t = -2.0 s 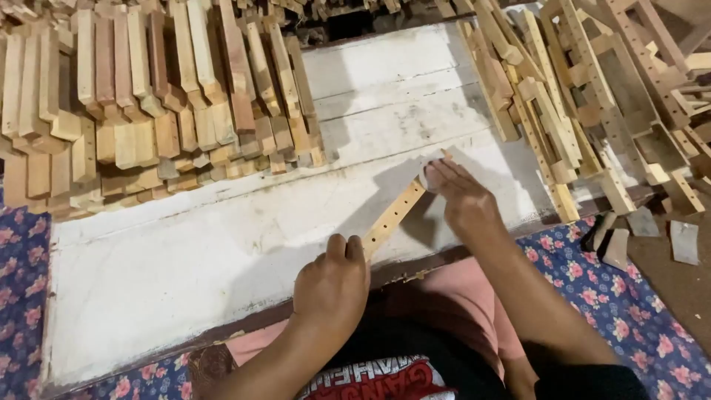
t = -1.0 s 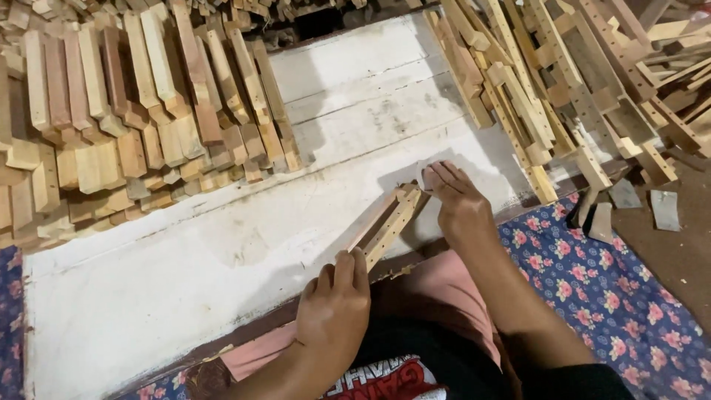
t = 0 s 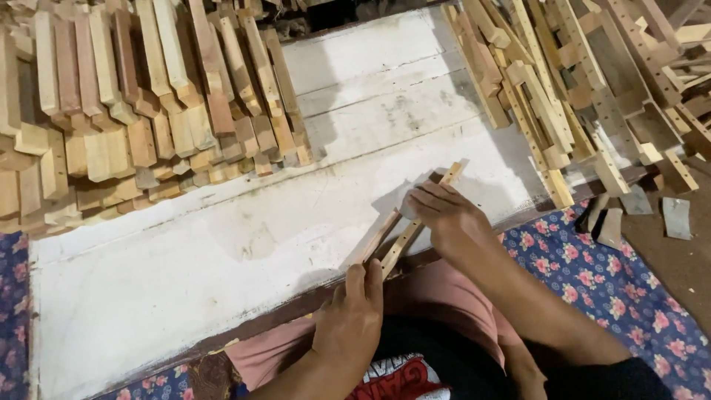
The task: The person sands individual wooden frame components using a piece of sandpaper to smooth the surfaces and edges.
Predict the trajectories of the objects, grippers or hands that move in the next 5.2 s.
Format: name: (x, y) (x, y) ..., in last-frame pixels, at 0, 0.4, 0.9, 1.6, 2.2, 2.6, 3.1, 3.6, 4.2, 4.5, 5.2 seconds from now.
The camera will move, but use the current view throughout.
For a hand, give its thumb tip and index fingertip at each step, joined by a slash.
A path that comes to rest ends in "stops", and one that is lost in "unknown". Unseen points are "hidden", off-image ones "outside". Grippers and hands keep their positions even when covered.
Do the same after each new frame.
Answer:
small gray sandpaper piece: (413, 203) (420, 195) (447, 156) (408, 182) (420, 208) (368, 234) (367, 220) (374, 216) (430, 162) (423, 165) (419, 161)
drilled wooden frame with pinkish bar: (400, 231) (397, 236) (403, 226) (375, 208) (387, 201) (378, 218) (371, 212) (370, 216) (376, 220) stops
left hand: (364, 297)/(370, 261) (361, 299)/(367, 261) (360, 305)/(373, 262) (360, 233)/(341, 194) (360, 262)/(367, 266) (352, 274)/(355, 245) (343, 263)/(349, 250) (345, 264)/(353, 256) (354, 272)/(354, 275) (353, 269)/(346, 274) (342, 275)/(337, 251)
right hand: (433, 219)/(412, 197) (437, 212)/(418, 189) (478, 182)/(451, 159) (424, 195)/(410, 181) (439, 212)/(427, 198) (386, 261)/(363, 248) (383, 253)/(362, 231) (397, 235)/(373, 224) (439, 190)/(416, 165) (434, 189)/(411, 171) (445, 178)/(433, 134)

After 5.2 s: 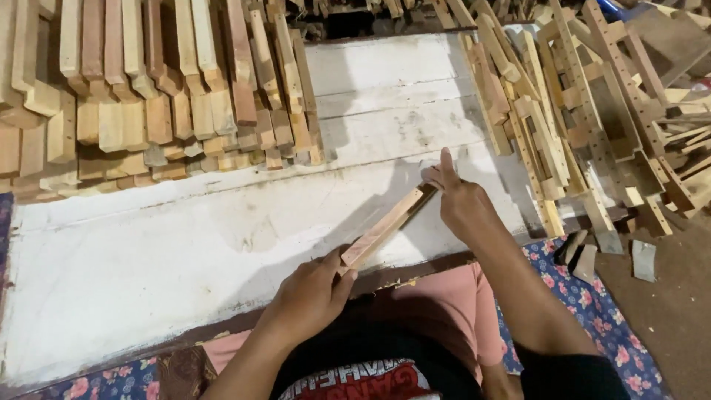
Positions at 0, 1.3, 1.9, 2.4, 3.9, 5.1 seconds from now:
small gray sandpaper piece: (430, 173) (429, 169) (411, 179) (410, 202) (399, 218) (346, 231)
drilled wooden frame with pinkish bar: (383, 228) (380, 229) (371, 235) (376, 229) (376, 246) (360, 197)
left hand: (348, 275)/(343, 251) (325, 278)/(341, 242) (331, 278)/(333, 260) (332, 276)/(326, 258) (340, 293)/(336, 270) (310, 261)/(316, 287)
right hand: (452, 193)/(446, 150) (430, 183)/(417, 167) (415, 199)/(399, 179) (430, 218)/(406, 205) (391, 244)/(374, 224) (341, 286)/(324, 269)

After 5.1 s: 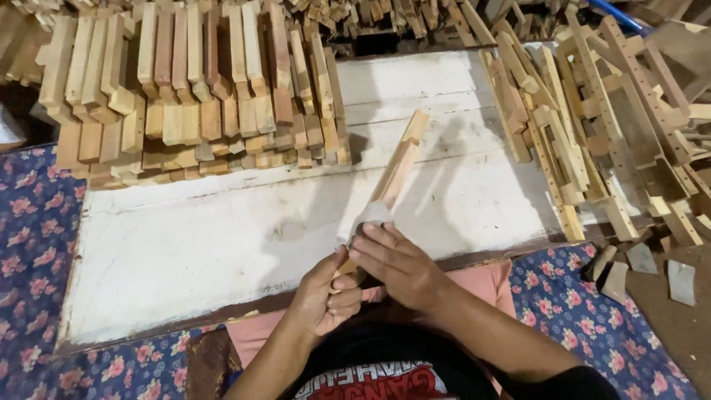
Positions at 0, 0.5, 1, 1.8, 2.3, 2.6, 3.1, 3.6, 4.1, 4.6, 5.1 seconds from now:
small gray sandpaper piece: (372, 220) (408, 177) (386, 114) (373, 109) (386, 141) (396, 166) (418, 218) (479, 177) (378, 194) (395, 167) (416, 143)
drilled wooden frame with pinkish bar: (386, 191) (393, 155) (365, 103) (356, 92) (354, 100) stops
drilled wooden frame with yellow bar: (584, 100) (584, 100) (584, 100) (584, 100) (591, 85) (596, 93) (350, 136) (400, 184) (401, 182) (400, 183) (392, 190)
left hand: (337, 249)/(341, 272) (369, 199)/(373, 227) (370, 155)/(361, 164) (380, 187)/(374, 176) (324, 237)/(336, 224) (386, 220)/(394, 212) (409, 200)/(399, 172) (376, 224)/(366, 211) (367, 221)/(366, 208) (374, 216)/(368, 205) (373, 217)/(365, 205)
right hand: (365, 270)/(351, 253) (408, 165)/(408, 168) (373, 95)/(375, 97) (359, 89)/(365, 94) (585, 89)/(602, 94) (621, 105)/(623, 124) (408, 199)/(398, 197) (487, 188)/(503, 161) (384, 208)/(371, 202) (395, 183)/(382, 173) (417, 152)/(407, 142)

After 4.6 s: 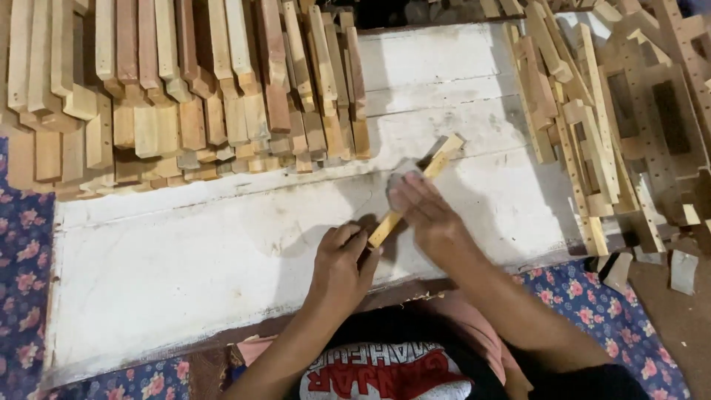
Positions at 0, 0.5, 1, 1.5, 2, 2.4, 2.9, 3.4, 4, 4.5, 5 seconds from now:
small gray sandpaper piece: (404, 183) (431, 152) (430, 149) (424, 170) (392, 214) (382, 220) (397, 214) (397, 233) (452, 192) (478, 144) (454, 148)
drilled wooden frame with yellow bar: (409, 194) (400, 201) (401, 202) (406, 208) (410, 198) (418, 198) (424, 205) (422, 207) (414, 216) (414, 200) (402, 197)
left hand: (379, 246)/(372, 232) (377, 246)/(368, 230) (379, 242)/(369, 226) (379, 251)/(379, 248) (367, 257)/(369, 238) (368, 260)/(366, 258) (380, 270)/(376, 250) (367, 250)/(376, 243) (367, 256)/(377, 247) (366, 254)/(364, 233) (364, 248)/(356, 232)
right hand: (404, 202)/(389, 190) (431, 163)/(420, 150) (430, 164)/(419, 145) (424, 189)/(412, 165) (379, 267)/(372, 234) (379, 265)/(365, 236) (390, 235)/(383, 224) (397, 260)/(383, 250) (455, 208)/(438, 195) (495, 165)/(472, 141) (469, 171)/(446, 152)

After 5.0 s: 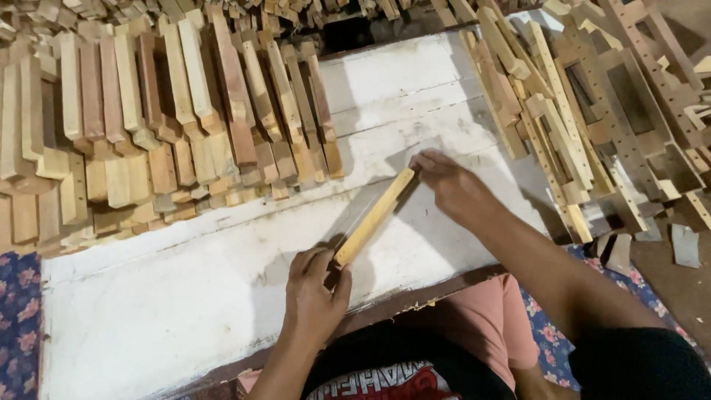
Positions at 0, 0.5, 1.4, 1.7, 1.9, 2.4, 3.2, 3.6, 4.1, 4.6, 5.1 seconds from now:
small gray sandpaper piece: (423, 161) (422, 167) (366, 230) (364, 223) (360, 229) (386, 219) (427, 207) (453, 212) (388, 262) (400, 225) (447, 183)
drilled wooden frame with yellow bar: (377, 214) (378, 218) (374, 221) (372, 223) (370, 222) (372, 224) (414, 203) (379, 219) (397, 253) (400, 260) (395, 248)
left hand: (346, 268)/(336, 253) (346, 272)/(336, 255) (346, 273)/(338, 262) (343, 273)/(337, 263) (341, 273)/(334, 264) (342, 278)/(334, 264) (412, 291)/(375, 232) (356, 263)/(389, 280) (376, 294)/(387, 323) (383, 300)/(391, 328) (375, 329)/(373, 306)
right hand: (441, 182)/(416, 166) (430, 192)/(412, 172) (366, 254)/(356, 247) (370, 246)/(365, 242) (368, 253)/(361, 247) (397, 224)/(378, 218) (435, 215)/(444, 196) (459, 226)/(455, 213) (390, 300)/(381, 291) (412, 243)/(406, 242) (448, 214)/(434, 198)

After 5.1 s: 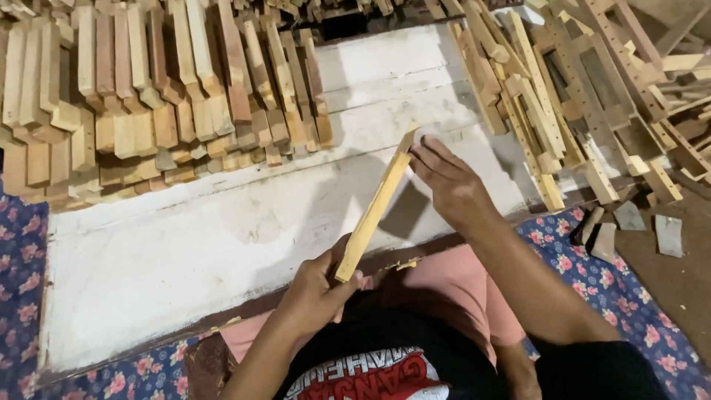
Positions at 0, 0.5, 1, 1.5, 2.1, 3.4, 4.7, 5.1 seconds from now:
small gray sandpaper piece: (422, 143) (420, 156) (397, 199) (366, 233) (371, 194) (362, 214) (371, 246) (367, 214)
drilled wooden frame with yellow bar: (377, 207) (377, 229) (369, 223) (357, 219) (351, 217) (345, 219) (373, 173) (370, 192)
left hand: (358, 280)/(357, 263) (360, 291)/(359, 254) (357, 279)/(362, 277) (346, 283)/(355, 280) (336, 288)/(345, 234) (310, 266)/(311, 296) (357, 220)/(355, 206) (349, 251)/(352, 237)
right hand: (424, 173)/(411, 157) (411, 171)/(404, 165) (398, 221)/(384, 201) (359, 259)/(346, 248) (365, 223)/(350, 208) (355, 237)/(341, 234) (356, 246)/(362, 249) (374, 228)/(356, 217)

